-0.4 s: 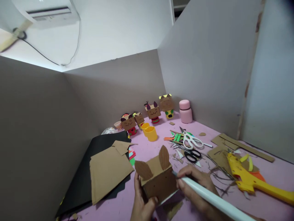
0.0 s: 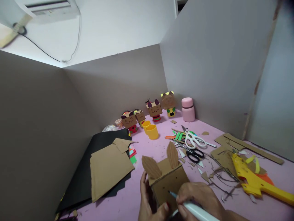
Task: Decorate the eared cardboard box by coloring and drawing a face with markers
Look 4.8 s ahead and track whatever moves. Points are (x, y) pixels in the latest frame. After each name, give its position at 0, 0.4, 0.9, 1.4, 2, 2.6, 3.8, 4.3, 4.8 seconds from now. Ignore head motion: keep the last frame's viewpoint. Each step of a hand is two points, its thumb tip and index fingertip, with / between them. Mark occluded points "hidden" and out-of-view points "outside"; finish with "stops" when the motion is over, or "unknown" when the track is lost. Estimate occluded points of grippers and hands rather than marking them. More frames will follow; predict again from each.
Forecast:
cardboard box with long ears: (164, 182) (172, 185) (173, 185) (172, 184) (172, 184) (170, 184) (167, 183) stops
white marker with blue end: (198, 212) (195, 211) (192, 211) (192, 211) (193, 211) (202, 207) (206, 200) stops
right hand: (180, 206)/(179, 207) (180, 206)/(179, 207) (179, 204)/(178, 208) (179, 204)/(177, 207) (177, 205)/(177, 205) (185, 200)/(185, 202) (187, 187)/(187, 189) stops

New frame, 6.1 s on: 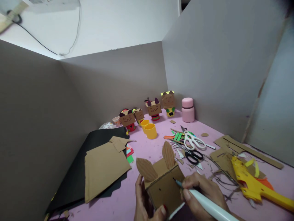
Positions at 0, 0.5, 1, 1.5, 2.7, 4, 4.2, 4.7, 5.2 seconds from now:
cardboard box with long ears: (164, 185) (169, 187) (170, 187) (170, 186) (158, 181) (147, 174) (147, 174) (147, 173) (150, 178)
white marker with blue end: (207, 204) (194, 218) (193, 217) (192, 217) (208, 181) (194, 185) (192, 185) (189, 190) (196, 189)
left hand: (163, 202)/(141, 171) (165, 207)/(147, 173) (166, 207)/(147, 173) (167, 207)/(147, 173) (151, 197)/(137, 168) (142, 191)/(130, 163) (142, 191)/(129, 164) (145, 191)/(135, 165) (148, 193)/(137, 164)
right hand: (186, 190)/(186, 193) (179, 213)/(177, 214) (176, 213)/(177, 214) (175, 213)/(175, 212) (185, 162)/(185, 158) (176, 168)/(174, 161) (173, 170)/(172, 162) (169, 179)/(167, 169) (172, 173)/(171, 164)

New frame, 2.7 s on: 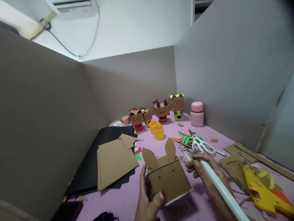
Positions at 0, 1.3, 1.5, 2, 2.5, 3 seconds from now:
cardboard box with long ears: (167, 177) (155, 171) (156, 171) (156, 170) (158, 174) (176, 184)
white marker with blue end: (217, 183) (203, 186) (201, 186) (197, 190) (204, 190) (243, 185)
left hand: (161, 190)/(147, 164) (151, 185)/(139, 159) (150, 186)/(138, 160) (153, 186)/(144, 161) (156, 188)/(146, 161) (165, 195)/(153, 170)
right hand: (195, 162)/(194, 159) (185, 167)/(183, 161) (182, 170)/(180, 163) (178, 177)/(175, 168) (181, 172)/(180, 164) (213, 159)/(199, 156)

